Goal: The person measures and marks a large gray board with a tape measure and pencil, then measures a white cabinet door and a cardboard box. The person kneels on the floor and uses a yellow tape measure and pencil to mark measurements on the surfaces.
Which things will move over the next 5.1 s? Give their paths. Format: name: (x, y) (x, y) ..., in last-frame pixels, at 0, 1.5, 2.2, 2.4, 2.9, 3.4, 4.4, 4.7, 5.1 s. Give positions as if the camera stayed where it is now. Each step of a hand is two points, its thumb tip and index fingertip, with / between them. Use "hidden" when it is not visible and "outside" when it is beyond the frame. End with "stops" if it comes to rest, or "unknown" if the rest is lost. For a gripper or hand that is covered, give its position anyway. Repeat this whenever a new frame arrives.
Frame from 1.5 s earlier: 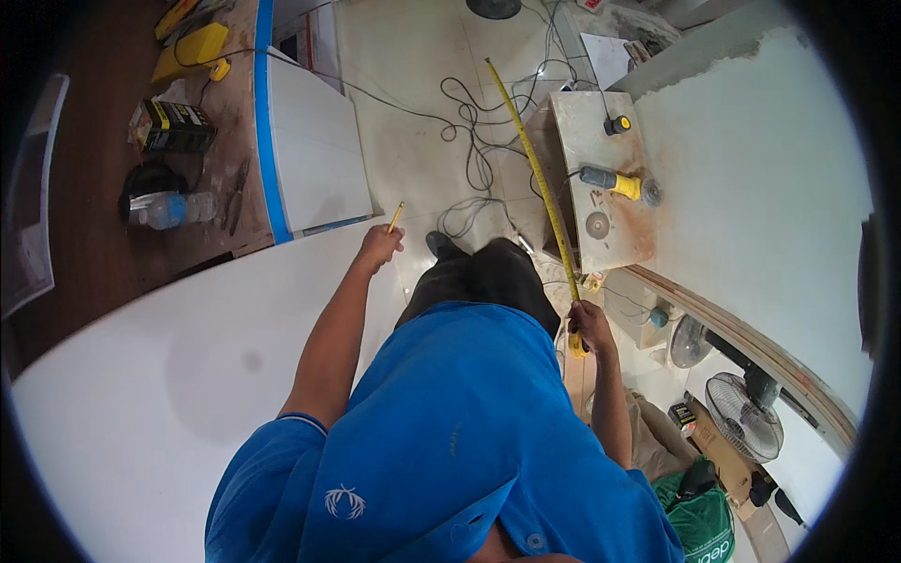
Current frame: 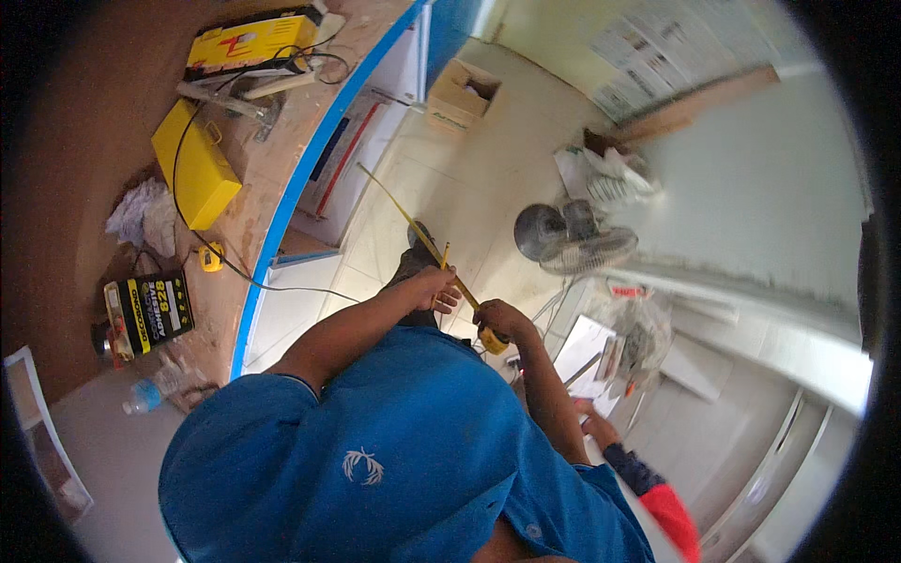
yellow tape measure: (491, 338) (488, 53) (412, 61) (388, 61) (400, 62) (449, 52) (362, 65) (344, 67) (349, 77)
yellow pencil: (445, 259) (379, 187) (327, 166) (308, 194) (297, 169) (291, 174) (314, 173) (319, 167) (318, 167)
left hand: (455, 269)/(457, 286) (389, 184)/(393, 193) (327, 183)/(319, 185) (317, 192)/(308, 198) (298, 160)/(298, 156) (290, 164)/(293, 160) (325, 172)/(326, 179) stops
right hand: (482, 322)/(481, 321) (464, 60)/(473, 61) (391, 75)/(392, 76) (378, 71)/(380, 71) (395, 64)/(400, 60) (440, 44)/(449, 43) (345, 70)/(348, 63) (332, 71)/(335, 67) (338, 81)/(341, 79)

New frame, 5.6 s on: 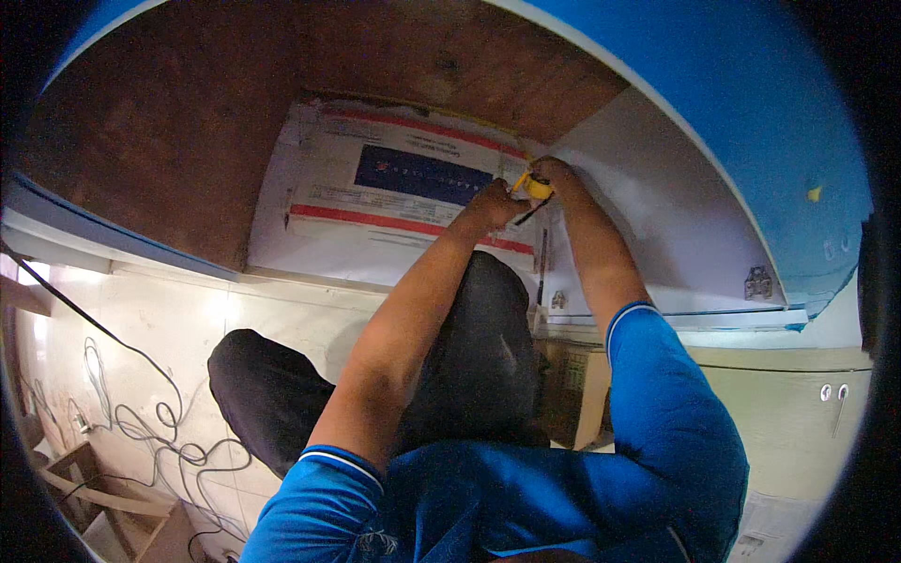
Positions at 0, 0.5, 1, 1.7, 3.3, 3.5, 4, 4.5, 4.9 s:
yellow tape measure: (538, 187) (535, 225) (577, 295) (565, 184) (542, 197) (551, 205) (534, 208) (536, 189) (567, 199)
yellow pencil: (517, 184) (516, 167) (517, 165) (345, 148) (251, 126) (247, 132) (78, 156) hidden hidden
left hand: (530, 207)/(514, 198) (523, 181)/(522, 183) (535, 183)/(534, 185) (368, 177)/(361, 190) (279, 138)/(300, 136) (243, 140)/(283, 93) unknown
right hand: (532, 174)/(531, 179) (522, 196)/(528, 200) (565, 252)/(574, 261) (562, 174)/(567, 179) (547, 182)/(551, 181) (556, 190)/(560, 191) (541, 191)/(544, 192) (536, 174)/(539, 174) (559, 188)/(564, 182)

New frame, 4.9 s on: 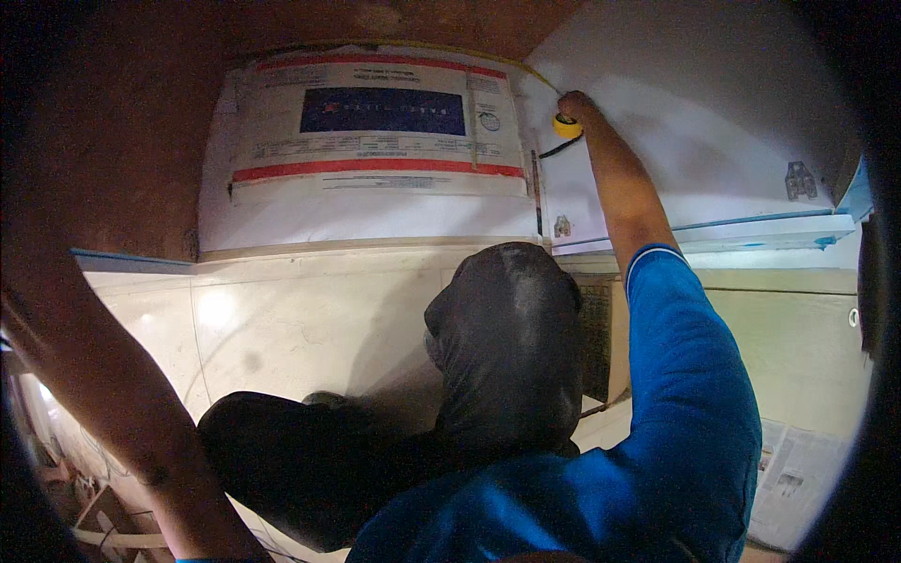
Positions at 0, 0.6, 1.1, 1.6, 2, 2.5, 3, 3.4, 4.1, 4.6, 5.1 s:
yellow tape measure: (566, 124) (560, 112) (563, 96) (549, 102) (537, 116) (533, 121) (532, 125) (530, 129) (521, 130) stops
yellow pencil: hidden hidden hidden (369, 112) (373, 122) (370, 126) (372, 129) (371, 129) (365, 131) stops
left hand: (149, 100)/(172, 84) (313, 157)/(305, 142) (351, 138)/(342, 121) (367, 127)/(357, 110) (364, 136)/(354, 122) (364, 138)/(354, 123) (363, 141)/(353, 131) (365, 141)/(355, 126) (360, 141)/(352, 126) (357, 147)/(347, 133) (360, 147)/(349, 134)
right hand: (555, 111)/(560, 106) (551, 101)/(555, 98) (559, 89)/(562, 90) (544, 93)/(548, 93) (534, 99)/(537, 99) (526, 99)/(533, 103) (524, 100)/(531, 104) (523, 100)/(530, 105) (518, 102)/(524, 105) stops

